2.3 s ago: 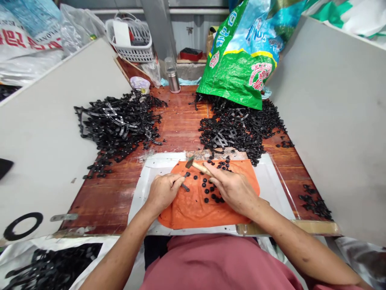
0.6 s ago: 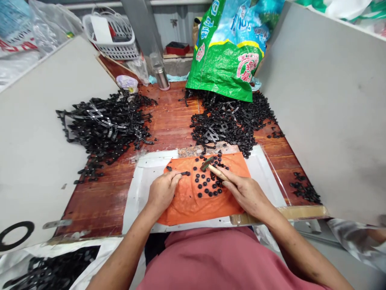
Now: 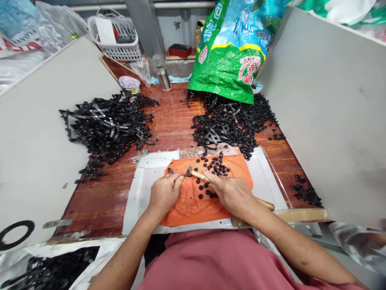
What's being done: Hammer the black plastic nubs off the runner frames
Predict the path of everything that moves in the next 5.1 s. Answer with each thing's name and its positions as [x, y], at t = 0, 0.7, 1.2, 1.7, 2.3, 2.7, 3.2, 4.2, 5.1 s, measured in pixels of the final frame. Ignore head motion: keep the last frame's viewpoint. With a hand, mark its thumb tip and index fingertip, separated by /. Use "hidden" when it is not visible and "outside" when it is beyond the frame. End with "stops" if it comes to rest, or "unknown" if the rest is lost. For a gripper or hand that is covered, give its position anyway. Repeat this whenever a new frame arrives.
small hammer with green head and wooden handle: [205, 178] [195, 181] [200, 176] [202, 172] [233, 170] [228, 171] [213, 172] [206, 135] [241, 148]
black plastic runner frame: [177, 175] [180, 186] [191, 189] [197, 201] [189, 178] [191, 177] [190, 178] hidden hidden
left hand: [181, 177]/[182, 183] [183, 174]/[183, 170] [180, 192]/[188, 175] [190, 201]/[199, 184] [189, 164]/[188, 172] [190, 165]/[190, 170] [189, 164]/[188, 167] unknown
right hand: [214, 184]/[204, 170] [193, 197]/[195, 195] [200, 194]/[205, 195] [207, 193]/[200, 193] [232, 182]/[232, 184] [227, 183]/[224, 181] [220, 179]/[211, 162] [209, 141]/[209, 141] [224, 154]/[224, 153]

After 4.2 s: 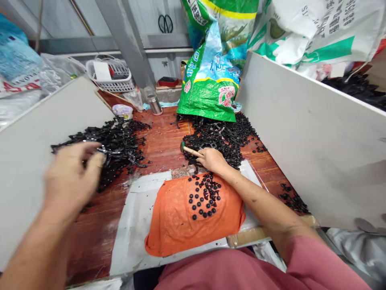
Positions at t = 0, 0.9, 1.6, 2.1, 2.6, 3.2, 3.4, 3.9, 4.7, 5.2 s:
small hammer with green head and wooden handle: [195, 153] [223, 165] [201, 206] [224, 198] [227, 198] [218, 200] [214, 203] [215, 203] [214, 203] [210, 200]
black plastic runner frame: hidden [198, 176] [173, 220] [174, 216] [184, 213] stops
right hand: [198, 159]/[199, 158] [208, 173]/[210, 171] [195, 223]/[193, 216] [223, 211]/[224, 214] [228, 209]/[230, 215] [224, 209]/[216, 203] [222, 211]/[214, 202] [221, 211]/[213, 201] [221, 211]/[212, 201] [218, 211]/[209, 194]

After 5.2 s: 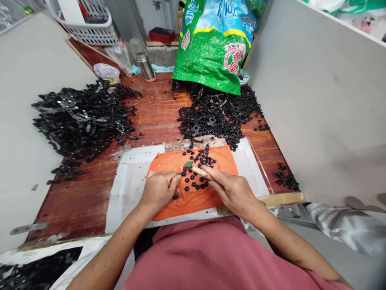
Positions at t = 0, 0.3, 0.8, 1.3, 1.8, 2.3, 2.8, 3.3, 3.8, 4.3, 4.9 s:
small hammer with green head and wooden handle: [204, 174] [203, 173] [198, 176] [206, 164] [205, 165] [229, 164] [220, 170] [215, 172] [202, 169] [207, 168] [206, 170]
black plastic runner frame: [177, 185] [177, 186] [176, 187] [179, 183] [183, 176] [175, 181] [178, 181] stops
left hand: [179, 176]/[174, 187] [179, 176]/[175, 186] [177, 176]/[174, 185] [178, 180]/[178, 166] [168, 175]/[172, 175] [175, 170]/[176, 181] [179, 171]/[177, 182] stops
right hand: [210, 184]/[202, 168] [207, 183]/[199, 167] [206, 182]/[198, 167] [202, 176]/[197, 166] [191, 181]/[196, 178] [225, 173]/[225, 180] [222, 180]/[217, 177] [219, 180]/[211, 173] [210, 179]/[200, 163] [214, 177]/[204, 161] [213, 178]/[205, 165]

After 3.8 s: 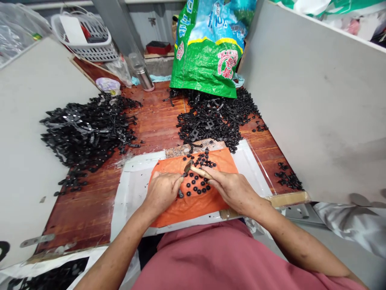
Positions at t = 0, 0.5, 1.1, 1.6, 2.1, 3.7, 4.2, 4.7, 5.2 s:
small hammer with green head and wooden handle: [203, 173] [207, 172] [207, 174] [205, 175] [201, 173] [193, 189] [230, 184] [226, 183] [207, 195]
black plastic runner frame: [180, 187] [181, 186] [180, 187] [181, 188] [181, 187] [173, 199] [183, 205] stops
right hand: [211, 182]/[200, 167] [215, 180]/[204, 165] [214, 182]/[205, 169] [213, 183]/[204, 169] [210, 183]/[201, 168] [189, 206]/[188, 202] [224, 192]/[222, 187] [225, 193]/[223, 194] [217, 205]/[205, 187]

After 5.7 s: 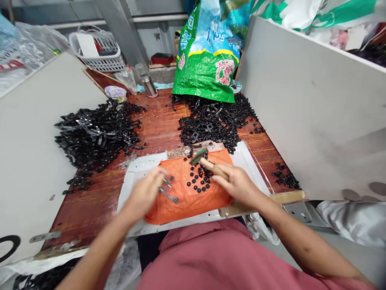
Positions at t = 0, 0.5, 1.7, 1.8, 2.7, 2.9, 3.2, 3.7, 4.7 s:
small hammer with green head and wooden handle: [212, 168] [193, 139] [192, 172] [199, 166] [224, 165] [223, 164] [212, 160] [195, 158] [223, 161]
black plastic runner frame: hidden hidden [175, 172] [173, 167] [180, 166] [180, 167] [179, 166] [179, 166] [180, 160]
left hand: [157, 173]/[160, 174] [143, 163]/[146, 159] [175, 167]/[178, 173] [173, 164]/[176, 170] [178, 161]/[178, 169] [179, 162]/[178, 170] [179, 161]/[174, 171] [179, 161]/[175, 171] [181, 163]/[182, 169]
right hand: [213, 175]/[208, 172] [197, 145]/[198, 147] [189, 184]/[189, 182] [197, 179]/[194, 178] [223, 172]/[224, 179] [223, 172]/[224, 179] [217, 168]/[210, 160] [203, 163]/[194, 150] [227, 169]/[220, 153]

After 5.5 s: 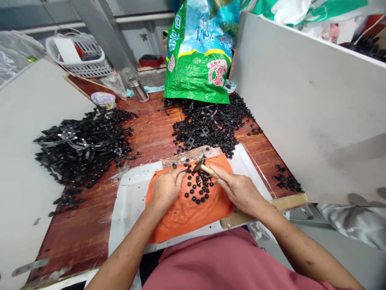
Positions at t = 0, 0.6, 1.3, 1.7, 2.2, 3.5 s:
small hammer with green head and wooden handle: [211, 172] [201, 172] [192, 175] [194, 175] [201, 181] [215, 177]
black plastic runner frame: [181, 169] [180, 170] [172, 186] [178, 186] [191, 201] [185, 182]
left hand: [182, 173]/[184, 174] [183, 173]/[183, 176] [177, 172]/[176, 171] [159, 186]/[157, 171] [184, 205]/[195, 189] [183, 175]/[182, 179]
right hand: [219, 181]/[207, 166] [210, 178]/[200, 162] [192, 189]/[191, 188] [188, 193]/[187, 190] [193, 191]/[189, 185] [221, 186]/[213, 178]

